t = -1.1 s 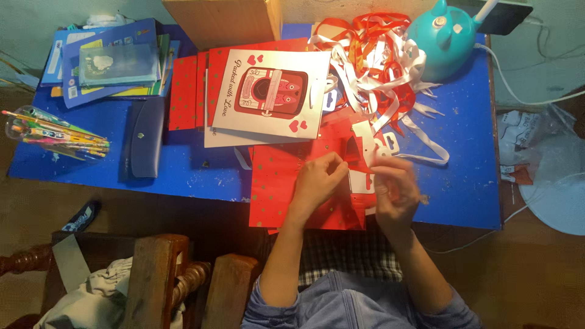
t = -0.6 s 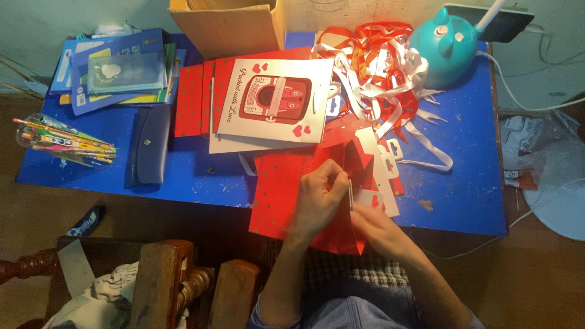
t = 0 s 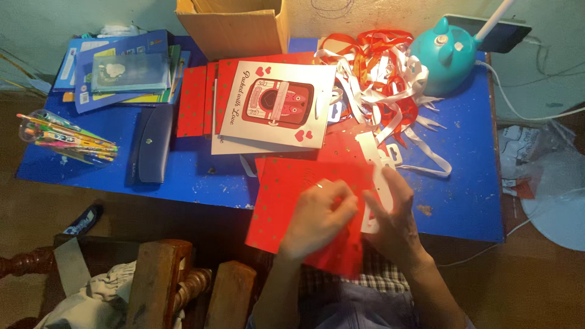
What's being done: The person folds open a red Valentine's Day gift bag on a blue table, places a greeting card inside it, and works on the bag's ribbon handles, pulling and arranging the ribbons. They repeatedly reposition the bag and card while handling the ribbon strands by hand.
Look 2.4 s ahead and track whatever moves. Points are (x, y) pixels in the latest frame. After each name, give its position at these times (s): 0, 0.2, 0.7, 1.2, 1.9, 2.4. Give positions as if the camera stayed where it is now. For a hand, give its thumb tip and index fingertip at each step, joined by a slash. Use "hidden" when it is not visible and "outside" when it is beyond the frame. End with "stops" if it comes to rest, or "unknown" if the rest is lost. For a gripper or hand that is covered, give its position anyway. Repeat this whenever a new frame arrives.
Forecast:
red gift bag with gold hearts: (308, 215) (305, 208) (299, 180) (309, 129) (306, 186) (305, 186)
white "Packed with Love" gift bag: (278, 103) (278, 103) (278, 103) (279, 87) stops
left hand: (352, 200)/(347, 202) (348, 206)/(343, 204) (331, 245)/(324, 243) (320, 152)/(317, 137) (361, 198)/(348, 174) (347, 196)/(337, 183)
right hand: (351, 218)/(365, 190) (357, 213)/(357, 192) (362, 188)/(352, 181) (356, 149)/(352, 141) (404, 137)/(409, 133) (397, 133)/(404, 130)

